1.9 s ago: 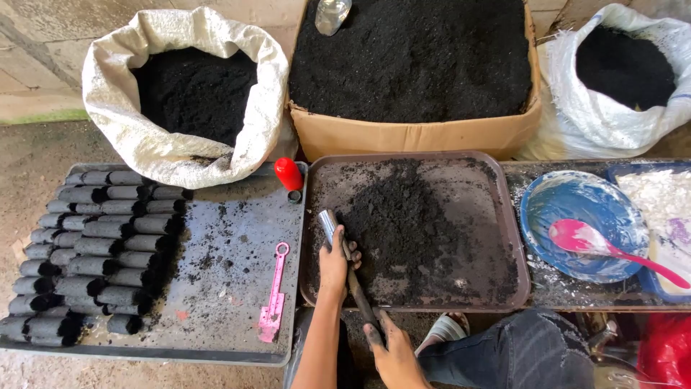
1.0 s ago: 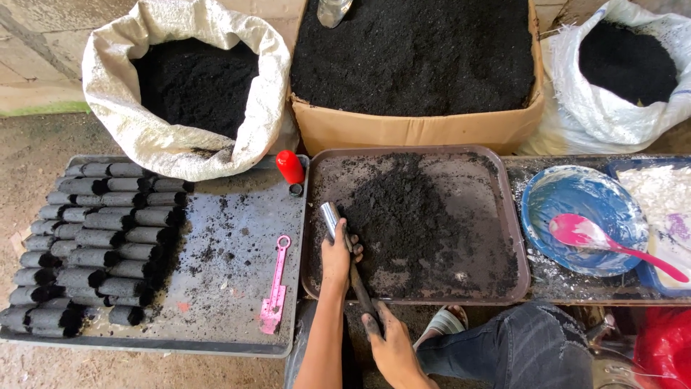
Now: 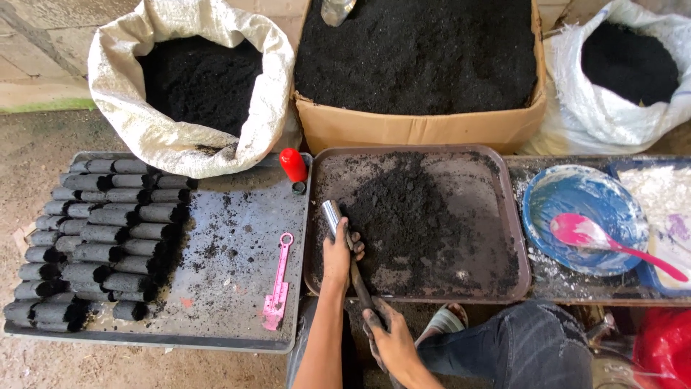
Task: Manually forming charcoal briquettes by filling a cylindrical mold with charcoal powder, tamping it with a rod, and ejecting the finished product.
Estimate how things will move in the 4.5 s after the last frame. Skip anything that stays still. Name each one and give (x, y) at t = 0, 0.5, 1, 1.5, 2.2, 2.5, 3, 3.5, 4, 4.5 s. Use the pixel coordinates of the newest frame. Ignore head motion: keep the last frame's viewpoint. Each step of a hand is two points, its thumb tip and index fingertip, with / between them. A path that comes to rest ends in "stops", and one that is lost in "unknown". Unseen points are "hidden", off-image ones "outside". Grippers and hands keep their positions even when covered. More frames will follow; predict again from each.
cylindrical metal mold: (335, 220) (339, 226) (342, 230) (340, 225) (338, 221) (343, 202) (357, 216) (345, 232) (336, 225) (342, 219)
dark tamping rod: (365, 298) (374, 305) (378, 307) (368, 302) (376, 299) (408, 307) (431, 290) (427, 290) (412, 293) (391, 302)
left hand: (345, 218)/(346, 224) (334, 221)/(351, 221) (324, 222)/(353, 222) (352, 216)/(347, 226) (349, 213)/(349, 226) (355, 196)/(330, 186) (360, 225)/(362, 203) (349, 229)/(342, 221) (325, 213)/(340, 213) (346, 200)/(345, 209)
right hand: (366, 308)/(363, 303) (376, 313)/(372, 301) (383, 323)/(394, 311) (369, 313)/(376, 305) (380, 311)/(387, 306) (433, 338)/(414, 333) (450, 321)/(435, 316) (434, 311)/(434, 328) (426, 321)/(418, 310) (413, 335)/(406, 324)

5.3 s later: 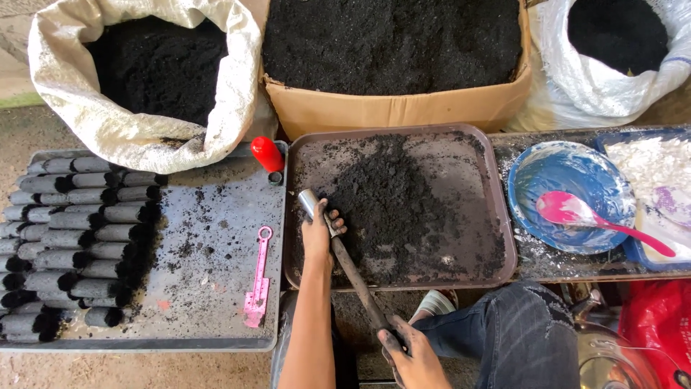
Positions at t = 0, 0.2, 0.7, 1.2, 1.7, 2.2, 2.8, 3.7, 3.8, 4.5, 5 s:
cylindrical metal mold: (315, 212) (315, 212) (317, 213) (336, 211) (370, 227) (316, 213) (314, 226) (305, 221) (305, 222) (310, 221) (312, 221)
dark tamping rod: (367, 299) (366, 298) (365, 298) (383, 294) (408, 330) (410, 308) (444, 193) (445, 201) stops
short charcoal briquette: hidden hidden hidden hidden (345, 188) (342, 188) (342, 188) (369, 170) (388, 176) (391, 182) (393, 175)
left hand: (325, 200)/(321, 206) (326, 200)/(322, 205) (326, 199)/(325, 204) (335, 189)/(339, 203) (383, 220)/(382, 228) (321, 196)/(315, 195) (325, 225)/(309, 215) stops
right hand: (380, 325)/(392, 316) (378, 323)/(390, 313) (370, 314)/(367, 313) (399, 325)/(394, 320) (385, 281)/(384, 277) (432, 338)/(420, 327) (443, 208)/(454, 190) (367, 175)/(371, 155) (390, 162)/(388, 154) (381, 186)/(389, 182) (391, 191)/(397, 180)

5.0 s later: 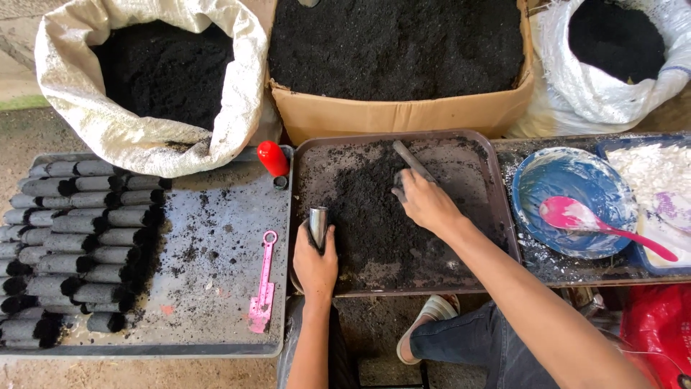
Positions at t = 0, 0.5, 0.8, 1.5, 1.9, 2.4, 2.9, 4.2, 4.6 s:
left hand: (331, 228)/(313, 223) (332, 236)/(309, 223) (328, 230)/(310, 220) (330, 228)/(312, 219) (330, 228)/(314, 219) (330, 227)/(313, 219) (329, 226)/(314, 219) (340, 212)/(327, 202) (336, 218)/(320, 210)
right hand: (397, 196)/(403, 185) (395, 195)/(399, 173) (385, 226)/(387, 203) (373, 236)/(366, 210) (376, 227)/(370, 209) (380, 179)/(392, 188) (399, 180)/(417, 166) (407, 173)/(422, 204) (411, 166)/(395, 172)

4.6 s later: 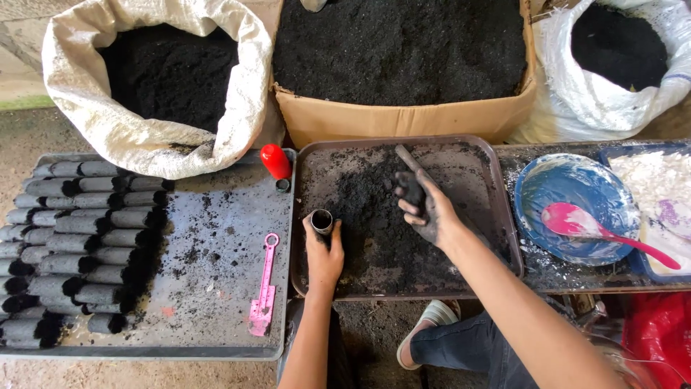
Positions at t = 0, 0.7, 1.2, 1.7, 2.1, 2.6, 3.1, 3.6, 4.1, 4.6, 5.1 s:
left hand: (339, 223)/(323, 215) (341, 224)/(325, 215) (342, 224)/(325, 216) (344, 225)/(328, 214) (340, 231)/(326, 216) (338, 231)/(327, 215) (339, 228)/(325, 219) (342, 227)/(320, 219) (342, 228)/(320, 218) (340, 233)/(321, 220) (335, 245)/(319, 220)
right hand: (415, 172)/(399, 178) (412, 168)/(410, 194) (401, 189)/(401, 182) (367, 201)/(366, 193) (326, 226)/(324, 203) (327, 229)/(321, 214) (383, 211)/(383, 194) (396, 240)/(388, 214) (402, 226)/(398, 221) (330, 223)/(329, 203) (338, 246)/(327, 224)

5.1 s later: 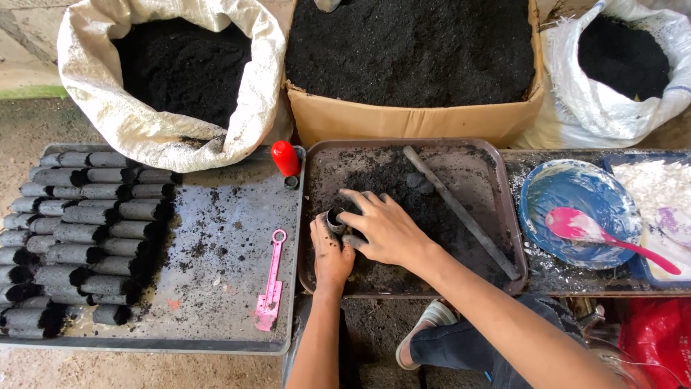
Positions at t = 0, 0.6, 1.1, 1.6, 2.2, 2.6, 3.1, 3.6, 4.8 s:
left hand: (345, 241)/(330, 216) (347, 239)/(331, 216) (345, 238)/(329, 213) (351, 224)/(331, 216) (351, 224)/(333, 216) (351, 224)/(333, 216) (351, 223)/(332, 217) (342, 233)/(329, 218) (344, 244)/(331, 219)
right hand: (351, 241)/(340, 219) (353, 237)/(350, 228) (351, 240)/(350, 230) (429, 193)/(429, 175) (413, 198)/(416, 178) (419, 201)/(421, 189) (397, 206)/(395, 194) (339, 231)/(337, 211) (349, 237)/(349, 231)

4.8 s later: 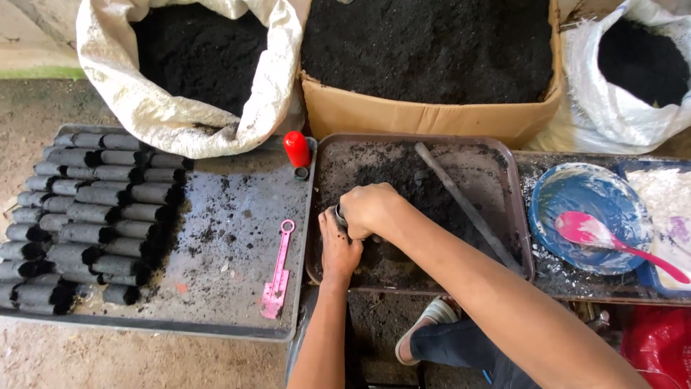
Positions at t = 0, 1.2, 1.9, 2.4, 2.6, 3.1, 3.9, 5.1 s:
dark tamping rod: (470, 210) (470, 210) (470, 210) (470, 210) (470, 210) (470, 210) (470, 210) (514, 126)
left hand: (353, 237)/(340, 211) (358, 206)/(353, 204) (366, 216)/(355, 214) (366, 212)/(360, 212) (366, 212)/(361, 215) (360, 224)/(355, 222) (359, 207)/(354, 213) (361, 207)/(351, 218)
right hand: (359, 230)/(359, 225) (359, 235)/(362, 233) (359, 234)/(364, 236) (355, 234)/(356, 228) (357, 234)/(357, 229) (362, 229)/(370, 240) (427, 208)/(426, 203) (493, 92)/(494, 145)

